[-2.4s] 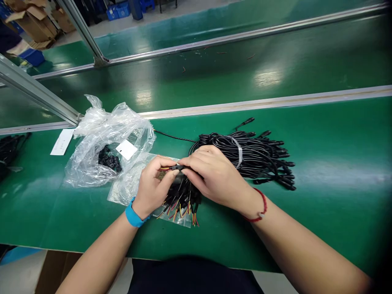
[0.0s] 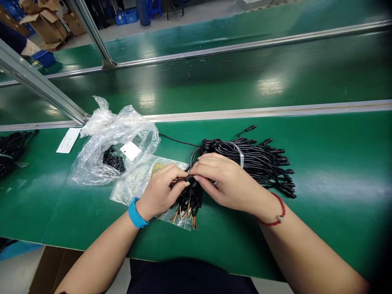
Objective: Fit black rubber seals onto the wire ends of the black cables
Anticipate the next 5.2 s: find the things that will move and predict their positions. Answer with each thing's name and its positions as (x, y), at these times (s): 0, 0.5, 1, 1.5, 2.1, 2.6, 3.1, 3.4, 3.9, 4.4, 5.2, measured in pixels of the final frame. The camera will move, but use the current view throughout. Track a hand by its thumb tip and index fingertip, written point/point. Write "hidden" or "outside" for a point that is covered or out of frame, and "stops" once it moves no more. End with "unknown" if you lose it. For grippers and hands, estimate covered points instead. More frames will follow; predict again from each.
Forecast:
tied bundle of black cables: (239, 161) (233, 160) (218, 169) (219, 167) (229, 172) (226, 173) (228, 168) (226, 168) stops
flat clear plastic bag: (147, 186) (147, 186) (147, 186) (147, 186) (156, 210) (159, 176) (162, 175) stops
left hand: (187, 181)/(189, 181) (136, 159)/(140, 158) (122, 171)/(125, 169) (126, 164)/(129, 166) (154, 173)/(156, 177) (148, 153)/(154, 150) (149, 160)/(157, 156) (145, 164)/(154, 161) (147, 167)/(152, 167) (146, 164)/(152, 158) (147, 158)/(150, 153)
right hand: (198, 172)/(189, 176) (179, 140)/(178, 142) (171, 174)/(166, 172) (178, 174)/(167, 173) (185, 180)/(172, 179) (184, 172)/(174, 168) (187, 182)/(181, 184) (183, 180)/(178, 183) (179, 176)/(177, 180) (182, 175)/(169, 169) (177, 169)/(170, 165)

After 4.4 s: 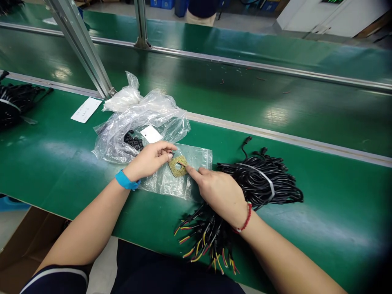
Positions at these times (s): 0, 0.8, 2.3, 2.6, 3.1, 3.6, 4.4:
tied bundle of black cables: (252, 183) (267, 182) stops
small black rubber seal: hidden (178, 151) (184, 156) (184, 156) (191, 166) (198, 177) (196, 171)
left hand: (171, 156)/(177, 152) (179, 151)/(182, 147) (184, 156)/(187, 153) (185, 158)/(187, 154) (192, 168)/(192, 164) (194, 179)/(201, 176) (196, 175)/(199, 171)
right hand: (203, 177)/(189, 168) (211, 170)/(201, 165) (207, 173)/(204, 179) (209, 172)/(204, 177) (209, 173)/(204, 178) (210, 181)/(206, 190) (210, 177)/(202, 178)

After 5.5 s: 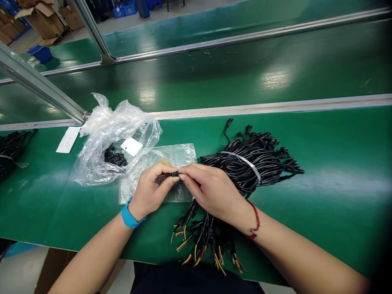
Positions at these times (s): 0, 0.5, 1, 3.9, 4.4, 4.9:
tied bundle of black cables: (238, 168) (238, 169) (239, 168) (67, 240) (89, 229) outside
left hand: (177, 178)/(179, 174) (179, 179)/(181, 177) (173, 181)/(173, 181) (70, 250)/(64, 243) (98, 231)/(99, 229) outside

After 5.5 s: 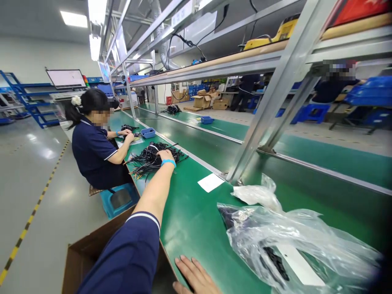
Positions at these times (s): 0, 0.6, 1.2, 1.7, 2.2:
tied bundle of black cables: (163, 158) (167, 183) hidden hidden hidden
left hand: (174, 154)/(171, 150) (170, 201)/(157, 177) unknown
right hand: (182, 288)/(174, 280) outside/(189, 255) unknown

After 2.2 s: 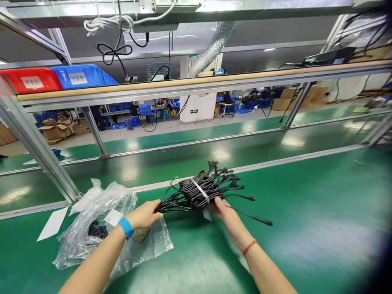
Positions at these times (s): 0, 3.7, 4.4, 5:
tied bundle of black cables: (197, 192) (177, 198) (186, 200) (188, 201)
left hand: (162, 216)/(163, 215) (129, 211)/(127, 204) (142, 224)/(143, 223) (145, 227)/(144, 226)

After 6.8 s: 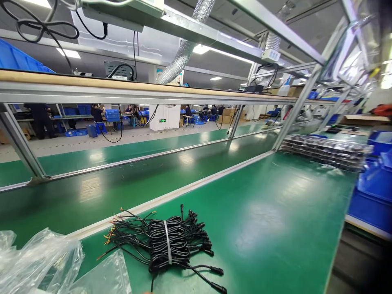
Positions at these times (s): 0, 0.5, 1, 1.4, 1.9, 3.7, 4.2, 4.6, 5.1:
tied bundle of black cables: hidden hidden (169, 240) (168, 239) (169, 238) hidden hidden (155, 226) (171, 234)

